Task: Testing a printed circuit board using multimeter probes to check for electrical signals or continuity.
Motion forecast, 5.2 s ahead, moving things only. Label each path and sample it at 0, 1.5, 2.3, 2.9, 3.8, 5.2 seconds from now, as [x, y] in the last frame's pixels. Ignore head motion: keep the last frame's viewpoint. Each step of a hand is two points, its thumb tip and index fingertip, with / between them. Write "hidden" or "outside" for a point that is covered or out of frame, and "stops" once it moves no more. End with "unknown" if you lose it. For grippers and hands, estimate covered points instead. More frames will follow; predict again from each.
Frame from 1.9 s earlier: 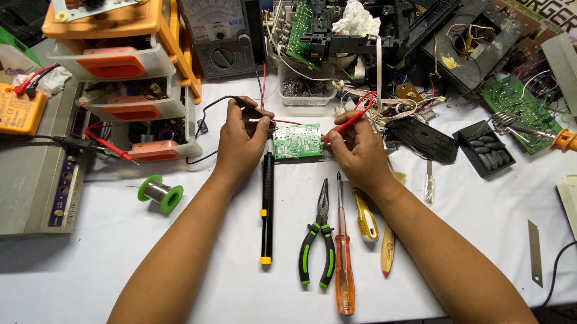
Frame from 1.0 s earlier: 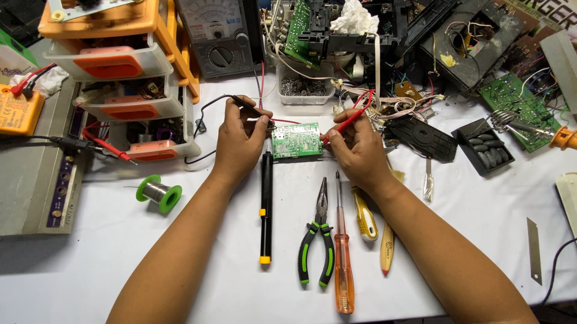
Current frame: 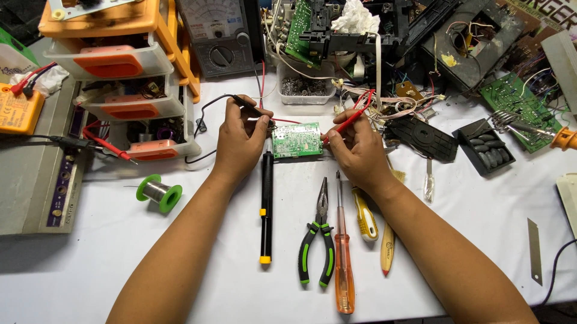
right hand: [338, 132]/[342, 122] [337, 133]/[340, 123] [333, 135]/[337, 125] [327, 137]/[332, 126] [333, 137]/[337, 126] [332, 136]/[336, 126]

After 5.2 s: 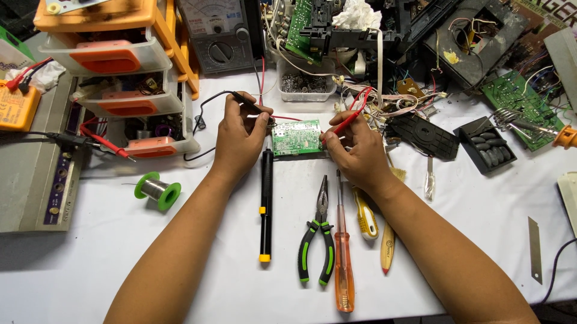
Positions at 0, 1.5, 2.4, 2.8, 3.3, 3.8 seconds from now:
red multimeter probe: [342, 124] [341, 125] [332, 137] [325, 141] stops
right hand: [333, 134]/[337, 123] [331, 132]/[335, 123] [310, 145]/[314, 135] [307, 148]/[307, 138] stops

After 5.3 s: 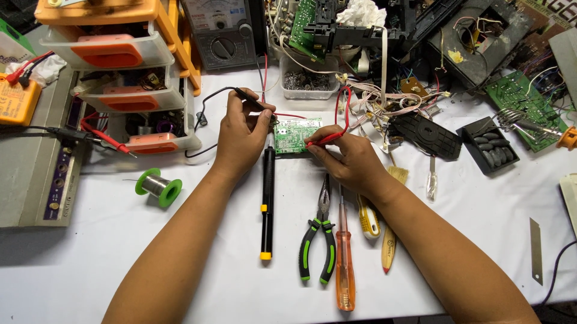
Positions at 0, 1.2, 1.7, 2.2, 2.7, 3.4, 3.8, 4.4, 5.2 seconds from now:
red multimeter probe: [326, 139] [333, 135] [352, 116] [343, 121] [339, 122] stops
right hand: [310, 146]/[310, 138] [314, 141]/[316, 133] [333, 122]/[333, 114] [329, 127]/[329, 119] [325, 130]/[324, 121] stops

